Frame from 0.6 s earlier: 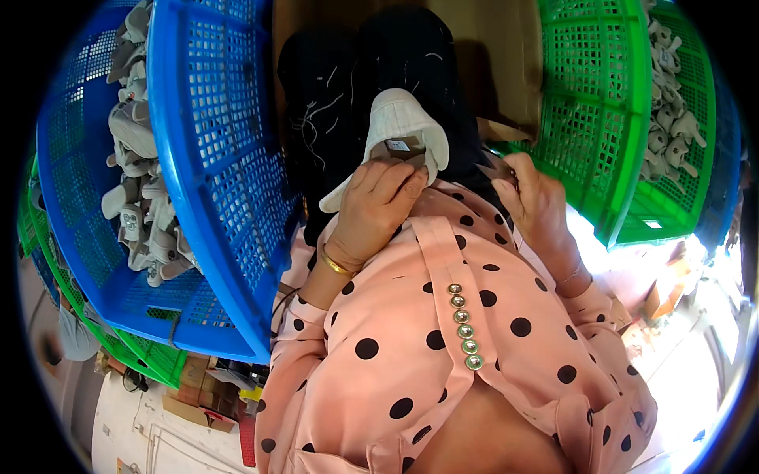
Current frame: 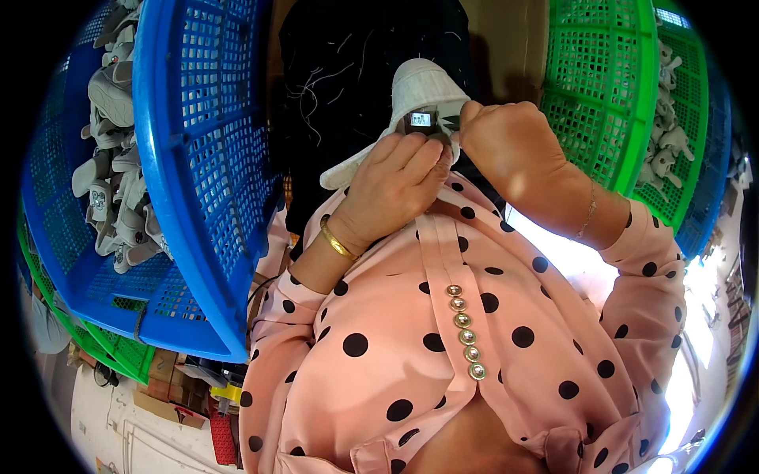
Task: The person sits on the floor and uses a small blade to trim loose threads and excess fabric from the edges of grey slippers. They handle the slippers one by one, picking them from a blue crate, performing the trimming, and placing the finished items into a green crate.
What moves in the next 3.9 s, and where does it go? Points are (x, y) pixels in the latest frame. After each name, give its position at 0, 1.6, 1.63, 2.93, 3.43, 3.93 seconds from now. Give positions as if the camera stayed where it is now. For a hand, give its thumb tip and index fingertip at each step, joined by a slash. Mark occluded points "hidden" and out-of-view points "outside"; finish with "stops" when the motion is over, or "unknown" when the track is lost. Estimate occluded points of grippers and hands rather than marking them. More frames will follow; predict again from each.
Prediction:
light grey slipper with strap: (417, 114) (420, 113) (420, 110) (696, 66) (720, 144) (720, 144)
small metal thread snips: (452, 122) (481, 135) (489, 131) hidden hidden (641, 98)
left hand: (434, 173)/(448, 154) (427, 177)/(443, 150) (425, 176)/(441, 149) outside/(650, 14) unknown
right hand: (490, 147)/(489, 134) (495, 146)/(512, 130) (499, 147)/(519, 128) (698, 135)/(687, 131) (660, 98)/(649, 93) (639, 96)/(633, 107)

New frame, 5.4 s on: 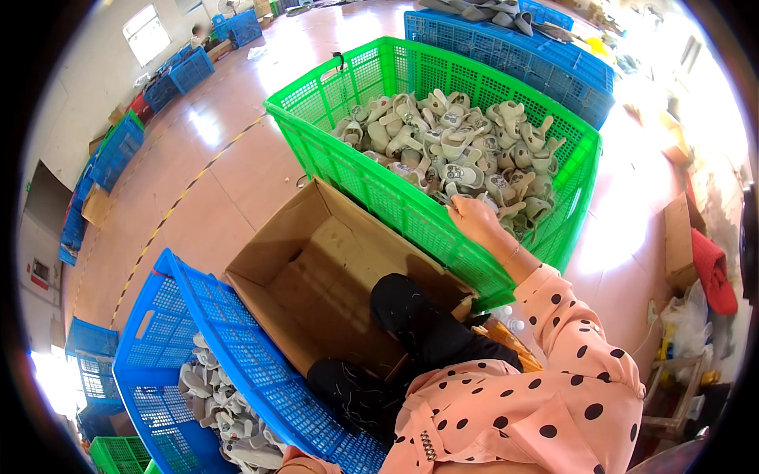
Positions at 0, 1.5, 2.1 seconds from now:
small metal thread snips: (448, 203) (443, 201) (426, 200)
right hand: (449, 210)/(456, 208) (447, 209)/(455, 209) (432, 210)/(439, 209)

